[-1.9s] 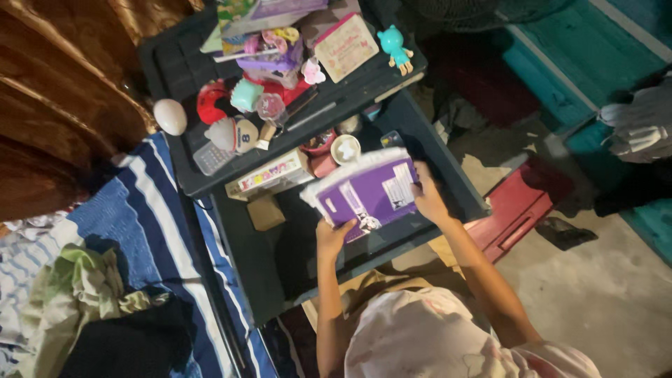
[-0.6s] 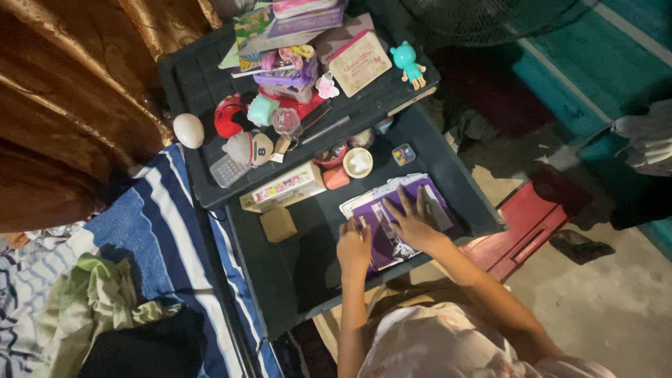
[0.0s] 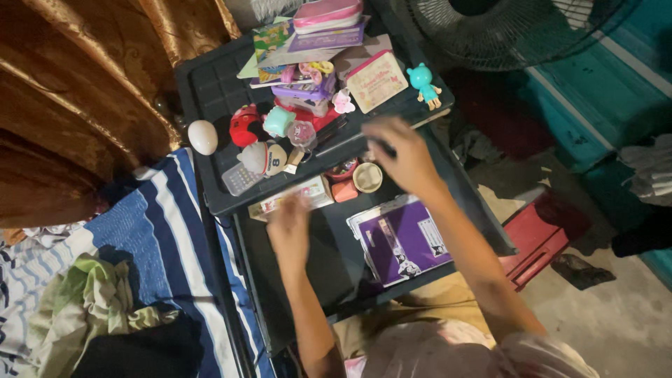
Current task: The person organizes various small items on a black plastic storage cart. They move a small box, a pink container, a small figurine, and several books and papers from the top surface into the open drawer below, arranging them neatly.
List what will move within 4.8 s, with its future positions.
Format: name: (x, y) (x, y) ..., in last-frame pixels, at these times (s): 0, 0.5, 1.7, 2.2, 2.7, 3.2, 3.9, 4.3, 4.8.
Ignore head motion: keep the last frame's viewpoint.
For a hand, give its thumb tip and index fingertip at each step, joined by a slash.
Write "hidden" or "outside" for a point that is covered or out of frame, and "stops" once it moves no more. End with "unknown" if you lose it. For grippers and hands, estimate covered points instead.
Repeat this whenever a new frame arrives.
colorful illustrated booklets: (273, 47) (273, 44) (241, 23) (195, 34) (218, 112) (369, 200) (405, 225) (398, 217) (385, 234)
left hand: (306, 200)/(300, 193) (264, 65)/(235, 77) (232, 47)/(210, 39) (178, 50)/(149, 45) (227, 199)/(198, 189) (355, 240)/(342, 207) (404, 237)/(386, 229) (378, 242)/(372, 220) (361, 247)/(361, 236)
right hand: (372, 146)/(368, 128) (330, 65)/(320, 51) (306, 93)/(282, 78) (278, 97)/(283, 80) (297, 138)/(292, 113) (402, 204)/(398, 178) (417, 219)/(423, 198) (417, 214)/(416, 186) (398, 210)/(381, 183)

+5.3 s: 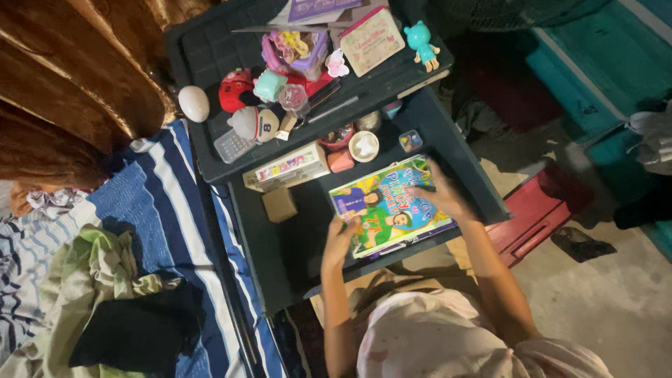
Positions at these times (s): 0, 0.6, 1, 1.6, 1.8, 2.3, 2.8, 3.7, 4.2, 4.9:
colorful illustrated booklets: (392, 207) (398, 213) (404, 214) stops
stack of white cards: (273, 28) (273, 28) (273, 28) (273, 28) (284, 29) (251, 82) (236, 98) (263, 112) (288, 158) (307, 173)
left hand: (359, 218)/(358, 208) (381, 227)/(355, 211) (392, 242)/(360, 210) (363, 222)/(350, 209) (323, 171)/(315, 158) (255, 90)/(244, 90) (243, 107)/(230, 106) (244, 137)/(252, 115) (280, 169)/(276, 162) (296, 180)/(300, 168)
right hand: (409, 189)/(425, 155) (408, 209)/(408, 180) (400, 227)/(402, 190) (353, 84)/(355, 57) (323, 43)/(312, 20) (318, 107)/(306, 96) (334, 22)/(321, 14) (305, 152)/(279, 129) unknown

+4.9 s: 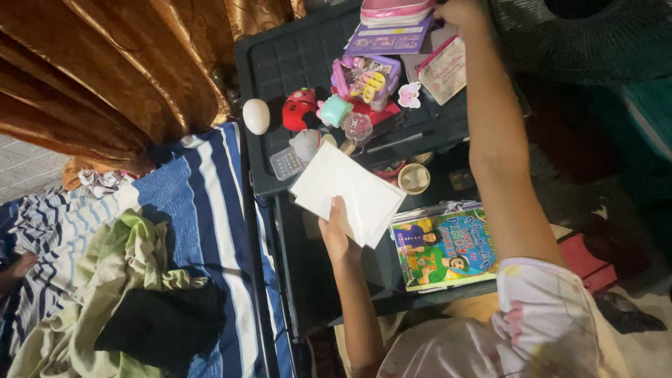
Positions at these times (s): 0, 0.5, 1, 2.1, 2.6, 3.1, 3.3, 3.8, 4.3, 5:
stack of white cards: (348, 194) (352, 201) (357, 202) (355, 202) (361, 191) (388, 196) (410, 189) (413, 203) (400, 222) (381, 215)
white paper card: hidden hidden (421, 30) (415, 26) (441, 95) (424, 183) (422, 184) hidden hidden hidden
left hand: (335, 200)/(339, 187) (340, 206)/(342, 192) (345, 208)/(349, 194) (342, 209)/(346, 194) (352, 196)/(348, 188) (375, 197)/(378, 193) (381, 201)/(385, 194) (424, 237)/(417, 202) (389, 229)/(371, 185) (360, 215)/(375, 201)
right hand: (420, 8)/(422, 4) (420, 16)/(426, 7) (432, 2)/outside (427, 13)/outside (480, 124)/(489, 90) (459, 209)/(461, 193) (457, 211)/(459, 196) (434, 221)/(439, 188) (462, 213)/(448, 200) (448, 1)/outside

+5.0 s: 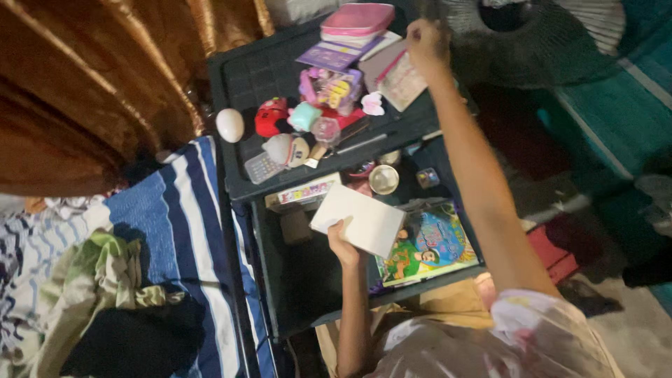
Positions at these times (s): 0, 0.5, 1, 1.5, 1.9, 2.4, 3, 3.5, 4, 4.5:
stack of white cards: (358, 219) (334, 223) (344, 220) (359, 220) (365, 223) (375, 230) (368, 241) (415, 226) (428, 250) (432, 247)
white printed card: (382, 44) (380, 42) (421, 41) (373, 194) (368, 214) hidden hidden hidden hidden hidden
left hand: (338, 221)/(351, 207) (325, 229)/(330, 213) (332, 221)/(323, 209) (344, 221)/(336, 206) (353, 215)/(338, 204) (357, 227)/(353, 204) (337, 251)/(332, 221) (375, 242)/(372, 250) (374, 260)/(370, 247) (407, 266)/(400, 256)
right hand: (404, 21)/(406, 18) (386, 12)/outside (450, 20)/(456, 14) (417, 203)/(413, 197) (408, 224)/(410, 212) (401, 226)/(399, 210) (404, 244)/(399, 229) (444, 229)/(446, 207) (453, 241)/(459, 220) (438, 252)/(437, 234)

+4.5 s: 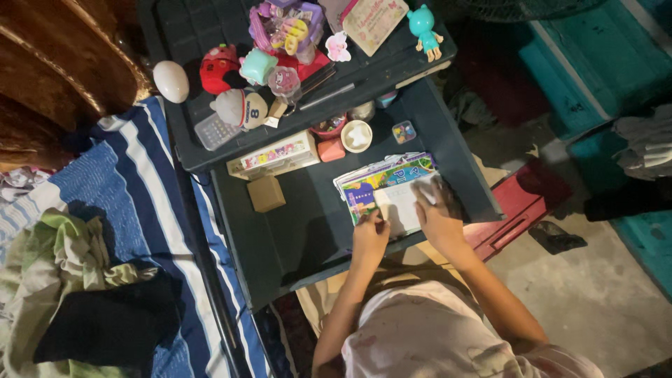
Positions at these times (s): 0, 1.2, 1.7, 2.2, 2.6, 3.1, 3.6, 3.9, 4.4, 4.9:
stack of white cards: (410, 204) (424, 202) (424, 202) (424, 202) (424, 202) (424, 202) hidden hidden hidden hidden
light purple printed packet: hidden outside outside (337, 171) (369, 191) (392, 194) (401, 189) (403, 194) (407, 198) (407, 198)
left hand: (387, 221)/(379, 211) (318, 195)/(291, 174) (313, 213)/(289, 195) (374, 252)/(329, 174) (362, 217)/(366, 194) (369, 198)/(367, 191) (384, 174)/(365, 157) (402, 185)/(385, 164) (411, 187)/(395, 165) (398, 183)/(380, 162)
right hand: (417, 206)/(415, 188) outside outside (391, 200)/(382, 190) (392, 228)/(380, 219) (397, 231)/(389, 211) (417, 204)/(420, 177) (414, 208)/(427, 185) (416, 129)/(418, 112) (407, 35)/(428, 3)

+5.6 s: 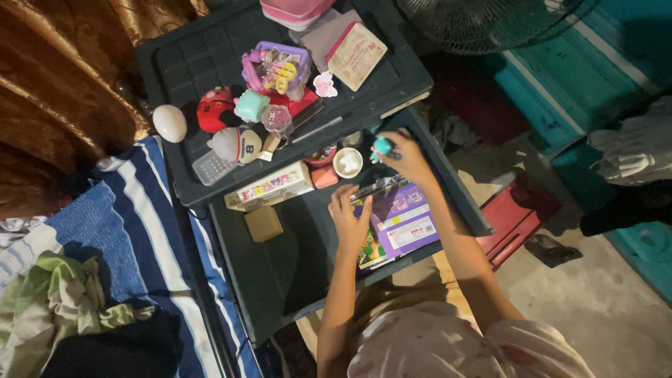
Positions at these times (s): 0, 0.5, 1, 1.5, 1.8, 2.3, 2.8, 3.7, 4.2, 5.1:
teal bear figurine: (383, 149) (365, 140) (365, 142) (367, 145) (362, 141) (368, 143) (378, 131) stops
left hand: (370, 200)/(357, 187) (369, 200)/(357, 189) (369, 200)/(358, 189) (368, 199)/(360, 189) (368, 199)/(359, 190) (367, 200)/(358, 190) (364, 200)/(356, 190) (359, 195)/(341, 183) (355, 197)/(336, 186) (246, 136)/(224, 139)
right hand: (376, 154)/(376, 134) (366, 147)/(362, 132) (359, 150)/(357, 130) (363, 153)/(358, 132) (368, 140)/(362, 128) (372, 151)/(363, 133) (371, 131)/(382, 117) (374, 135)/(378, 121) (379, 101)/(379, 99) (314, 151)/(309, 147)

